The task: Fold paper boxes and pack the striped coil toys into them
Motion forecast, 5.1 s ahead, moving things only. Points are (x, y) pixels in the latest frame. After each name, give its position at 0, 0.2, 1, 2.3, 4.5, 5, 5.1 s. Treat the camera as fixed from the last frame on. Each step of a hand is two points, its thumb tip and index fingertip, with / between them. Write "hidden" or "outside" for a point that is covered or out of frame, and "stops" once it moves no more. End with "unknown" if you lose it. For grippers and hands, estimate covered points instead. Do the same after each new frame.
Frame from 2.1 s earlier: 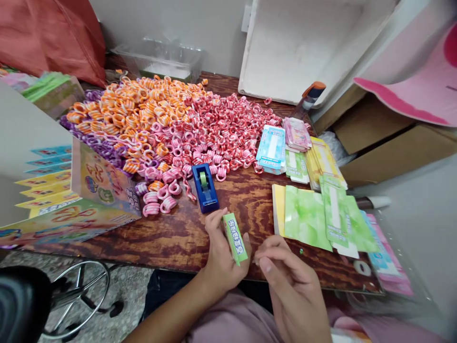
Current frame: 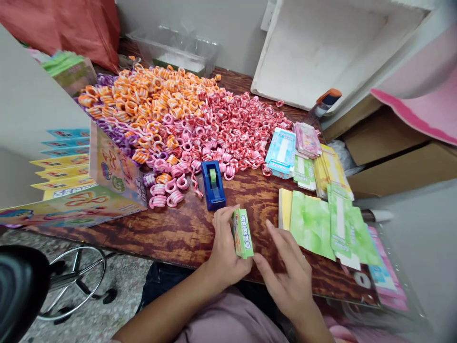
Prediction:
green box packed with a coil toy: (242, 233) (203, 256) hidden (207, 249) (207, 266) (143, 212) (126, 198)
left hand: (252, 241)/(240, 209) (217, 249)/(218, 231) unknown
right hand: (258, 253)/(266, 223) (258, 235)/(259, 221) (217, 191)/(219, 199) (263, 277)/(260, 257) (245, 282)/(232, 287) unknown

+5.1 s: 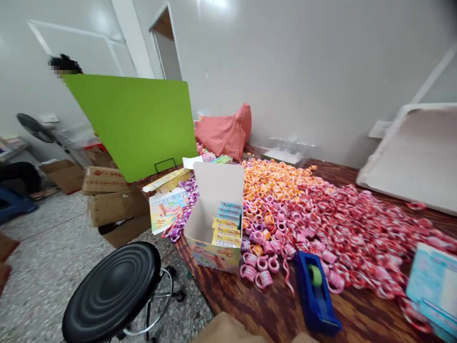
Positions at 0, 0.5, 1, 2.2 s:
green box packed with a coil toy: (266, 270) (240, 196) (202, 189) (205, 190)

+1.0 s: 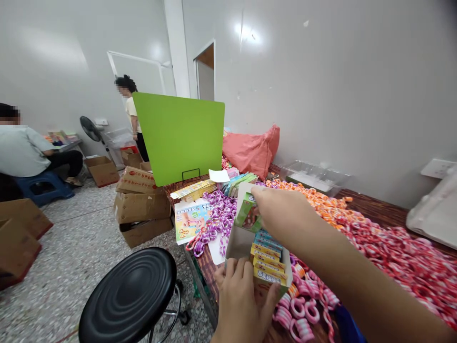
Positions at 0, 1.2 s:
right hand: (268, 208)/(259, 204) (259, 198)/(256, 198)

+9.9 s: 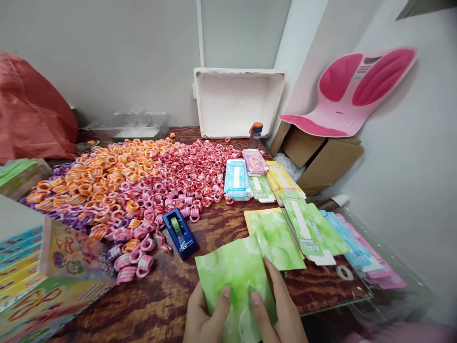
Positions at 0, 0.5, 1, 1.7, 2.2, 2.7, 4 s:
green paper insert with white back: (236, 286) (226, 299) (227, 304) (226, 310) (230, 316) (232, 325) (215, 321)
right hand: (259, 296)/(267, 262) (249, 316)/(242, 287) (238, 306)/(229, 296) (242, 312)/(225, 316) (232, 322)/outside (237, 337)/(217, 306) (219, 339)/outside

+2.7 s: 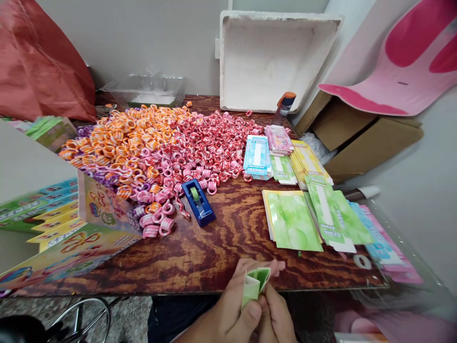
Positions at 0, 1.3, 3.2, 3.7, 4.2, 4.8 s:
green paper insert with white back: (254, 289) (236, 282) hidden hidden (258, 254) (261, 250)
green windowed paper carton: (325, 207) (325, 207) (318, 210) (320, 208) (238, 236) (242, 258)
left hand: (257, 307)/(274, 264) (230, 237)/(250, 246) (325, 181)/(310, 175) (338, 166)/(334, 165) (257, 200)/(247, 181) (201, 192)/(208, 196)
right hand: (259, 299)/(236, 269) (239, 296)/(229, 308) unknown

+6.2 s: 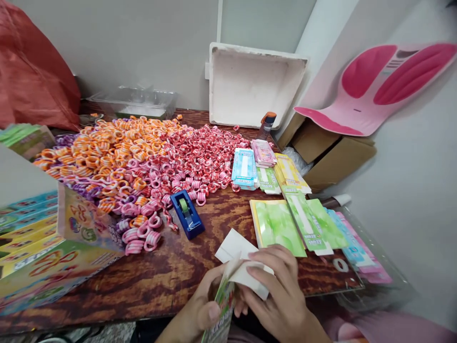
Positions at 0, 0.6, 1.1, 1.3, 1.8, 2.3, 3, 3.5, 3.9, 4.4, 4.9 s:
green windowed paper carton: (223, 305) (214, 338) (246, 317) (242, 312) (245, 313) (241, 330) (201, 290) (211, 287) (225, 297) (227, 316) (226, 320)
left hand: (213, 313)/(242, 265) outside/(247, 317) outside/(268, 314) outside/(260, 313) outside/(254, 292) outside/(235, 292) (209, 284)/(218, 259) (216, 281)/(221, 263) outside/(236, 318) (200, 282)/(236, 283) (216, 289)/(235, 292)
right hand: (246, 279)/(246, 268) (263, 303)/(253, 339) (265, 283)/(256, 307) (268, 277)/(259, 294) (273, 308)/(259, 326) outside (247, 286)/(238, 269) (263, 288)/(252, 272) (259, 324)/(261, 252) (231, 306)/(232, 291) (242, 305)/(246, 287)

